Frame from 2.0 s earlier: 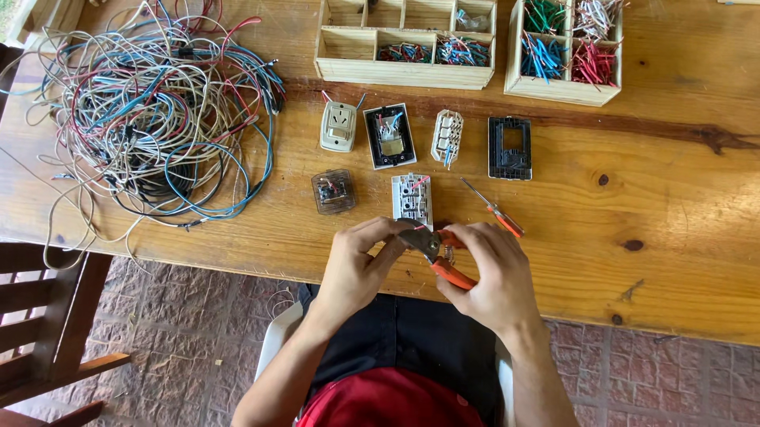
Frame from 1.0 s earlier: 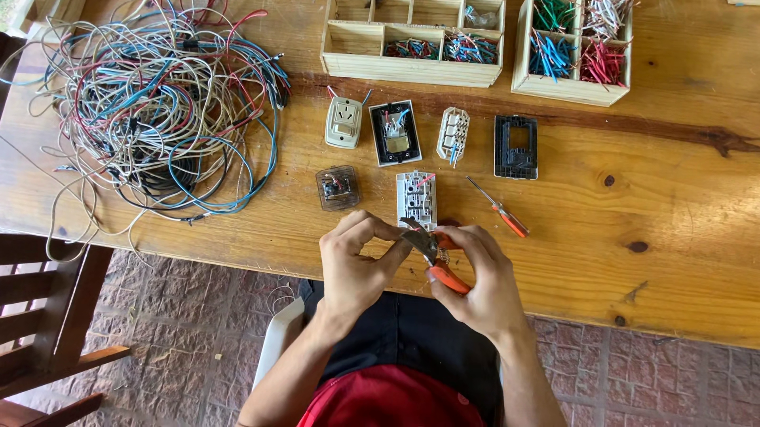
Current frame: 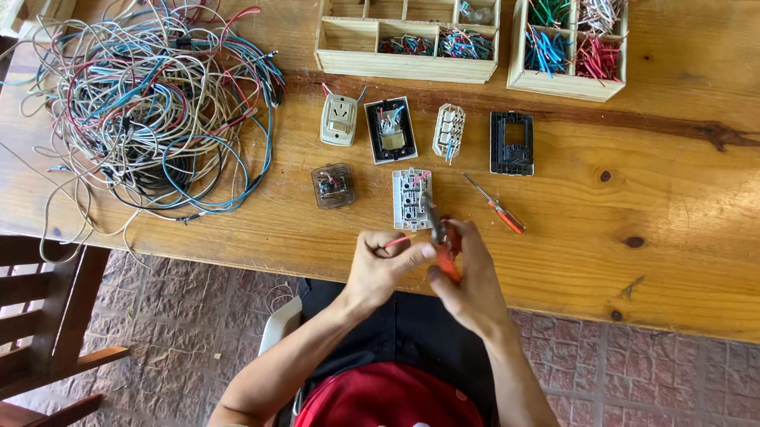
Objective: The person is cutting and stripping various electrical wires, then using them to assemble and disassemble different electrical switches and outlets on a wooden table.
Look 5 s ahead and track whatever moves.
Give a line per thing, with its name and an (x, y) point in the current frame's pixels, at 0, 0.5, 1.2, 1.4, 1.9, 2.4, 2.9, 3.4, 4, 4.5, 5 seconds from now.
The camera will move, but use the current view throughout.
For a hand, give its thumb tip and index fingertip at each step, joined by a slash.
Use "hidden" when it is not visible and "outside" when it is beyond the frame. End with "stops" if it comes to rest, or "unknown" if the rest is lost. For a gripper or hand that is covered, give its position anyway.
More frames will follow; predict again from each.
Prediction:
orange-handled cutting shears: (442, 243) (446, 263) (500, 256) (514, 267) (584, 235) (546, 266) (471, 227) (468, 228) (462, 231) stops
short red wire piece: (398, 241) (405, 214) outside (398, 3) (439, 224) (438, 271) (401, 233) (410, 228) (422, 253) (396, 239) (419, 203)
left hand: (436, 249)/(386, 270) (425, 219)/(421, 245) outside/(393, 31) (407, 8)/(389, 30) (450, 228)/(463, 221) (469, 285)/(474, 236) (393, 241)/(408, 256) (404, 233)/(418, 249) (415, 253)/(419, 250) (401, 243)/(397, 243) (417, 232)/(412, 222)
right hand: (434, 269)/(434, 232) (450, 304)/(427, 278) (484, 278)/(470, 255) (497, 290)/(483, 261) (552, 232)/(542, 234) (526, 264)/(508, 266) (452, 234)/(486, 223) (430, 226)/(429, 220) (434, 254)/(429, 257) (411, 272)/(413, 241) (433, 193)/(433, 187)

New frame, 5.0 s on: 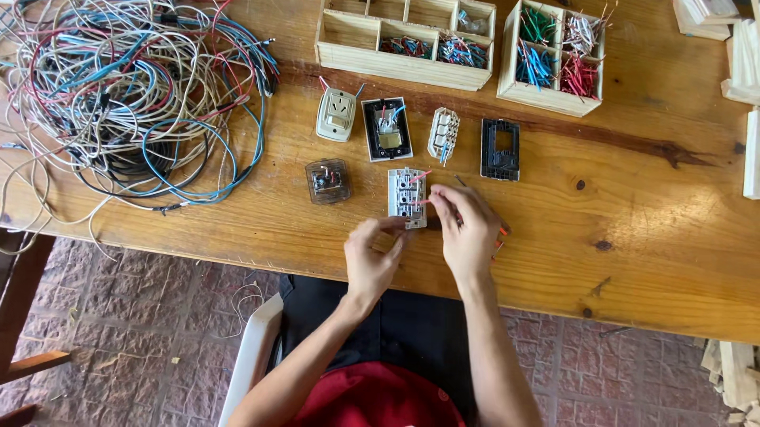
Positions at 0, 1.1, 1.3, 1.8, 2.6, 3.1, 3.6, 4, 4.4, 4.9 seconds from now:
small orange screwdriver: (486, 208) (486, 208) (486, 208) (486, 208) (486, 208) (480, 203) (487, 206) (463, 220) (471, 225) (465, 228)
white rectangular switch module: (407, 198) (407, 198) (407, 198) (407, 198) (407, 198) (408, 199) (412, 198) (413, 194) (421, 204) (420, 208)
short red wire piece: (419, 202) (414, 182) (415, 182) (413, 181) (417, 183) (421, 180) (414, 178) (393, 185) (402, 182) (399, 187)
left hand: (411, 231)/(407, 221) (403, 233)/(405, 212) (403, 233)/(406, 212) (403, 233)/(405, 212) (403, 235)/(405, 213) (420, 234)/(396, 202) (428, 234)/(411, 171) (431, 233)/(419, 171) (435, 240)/(432, 179) (429, 242)/(431, 184)
right hand: (434, 193)/(434, 186) (412, 184)/(412, 176) (412, 185)/(413, 177) (407, 183)/(414, 176) (409, 188)/(418, 183) (462, 209)/(471, 205) (485, 216)/(493, 202) (474, 228)/(473, 213) (479, 231)/(476, 214) (482, 228)/(497, 203)

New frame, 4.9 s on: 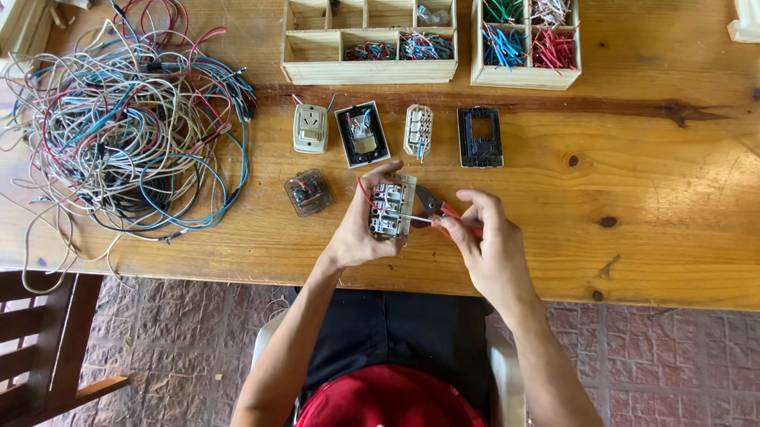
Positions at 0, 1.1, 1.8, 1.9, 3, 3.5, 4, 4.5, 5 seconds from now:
small orange screwdriver: (437, 222) (440, 222) (436, 234) (435, 225) (494, 210) (487, 210) stops
left hand: (404, 239)/(395, 182) (409, 237)/(394, 179) (406, 248)/(394, 188) (405, 247)/(394, 187) (397, 229)/(379, 174) (395, 235)/(368, 179) stops
right hand: (450, 219)/(462, 192) (437, 225)/(441, 211) (436, 240)/(441, 225) (436, 232)/(438, 219) (498, 216)/(504, 206) (501, 213)/(507, 202) (502, 210)/(503, 206) stops

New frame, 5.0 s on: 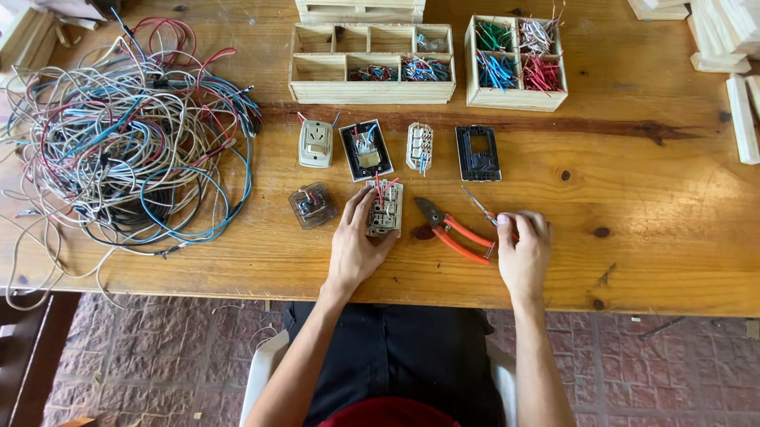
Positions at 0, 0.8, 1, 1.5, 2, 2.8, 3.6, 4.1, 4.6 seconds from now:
orange-handled cutting shears: (449, 231) (449, 231) (449, 231) (449, 231) (449, 231) (449, 231) (449, 231) (449, 231) (468, 224)
left hand: (396, 237)/(376, 189) (394, 234)/(374, 190) (389, 233)/(369, 191) (357, 238)/(354, 239) (362, 236)/(358, 234) (72, 172)/(58, 156) (18, 98)/(21, 86) unknown

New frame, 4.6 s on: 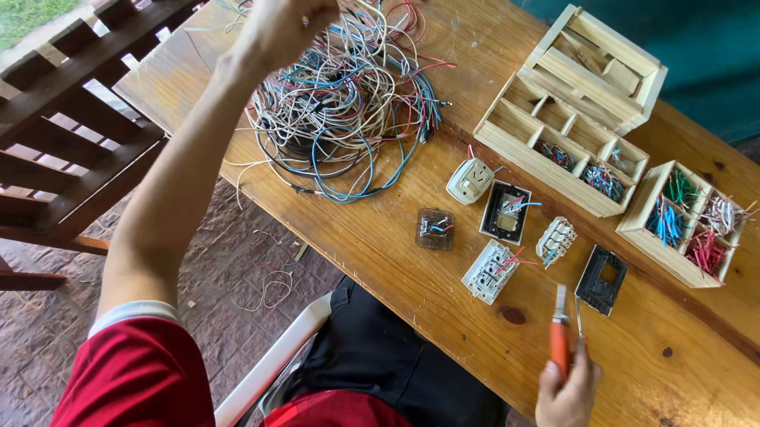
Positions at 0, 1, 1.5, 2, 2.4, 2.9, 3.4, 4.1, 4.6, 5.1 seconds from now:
orange-handled cutting shears: (559, 338) (463, 263) (394, 163) (444, 219) (522, 327) (528, 353) (525, 361) (521, 356) (514, 362) (512, 363)
short red wire piece: hidden (376, 95) (388, 94) (410, 78) (520, 281) (537, 307) (521, 314) (515, 314) (510, 325) (509, 329)
right hand: (555, 365)/(582, 343) (466, 287)/(452, 252) (393, 192)/(429, 163) (431, 247)/(463, 216) (498, 349)/(543, 309) (508, 378)/(530, 355) (516, 385)/(532, 360) (518, 385)/(536, 353) (499, 387)/(513, 349) (495, 392)/(510, 345)

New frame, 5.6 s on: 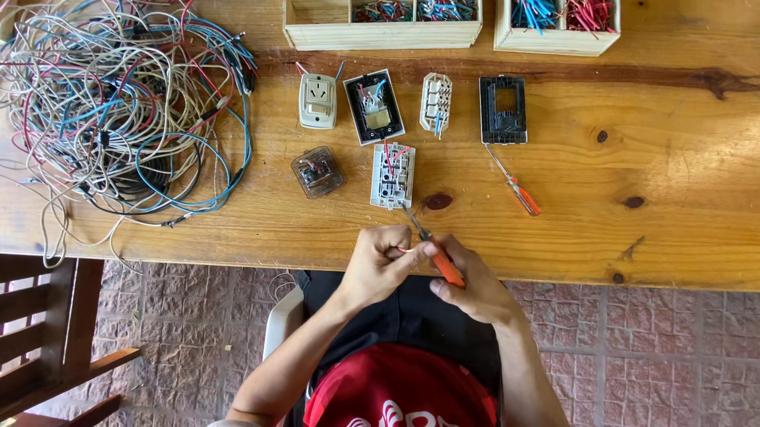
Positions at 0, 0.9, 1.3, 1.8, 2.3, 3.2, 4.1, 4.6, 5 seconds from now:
orange-handled cutting shears: (435, 250) (463, 282) (560, 212) (549, 224) (476, 201) (464, 195) stops
short red wire piece: (403, 249) (419, 236) (430, 247) (445, 254) (399, 225) (376, 222) (385, 205) (380, 176) (404, 200)
left hand: (430, 245)/(398, 263) (423, 233)/(425, 247) (455, 255)/(455, 262) (467, 253)/(467, 257) (417, 227)/(420, 235) (396, 216)/(412, 223) (382, 215)/(387, 231) (387, 183)/(407, 173) (404, 193)/(415, 180)
right hand: (431, 285)/(423, 255) (469, 316)/(448, 293) (509, 222)/(509, 216) (502, 219)/(505, 214) (461, 221)/(500, 211) (413, 67)/(418, 61) (400, 36)/(401, 28) (410, 215)/(405, 198) (406, 218)/(412, 201)

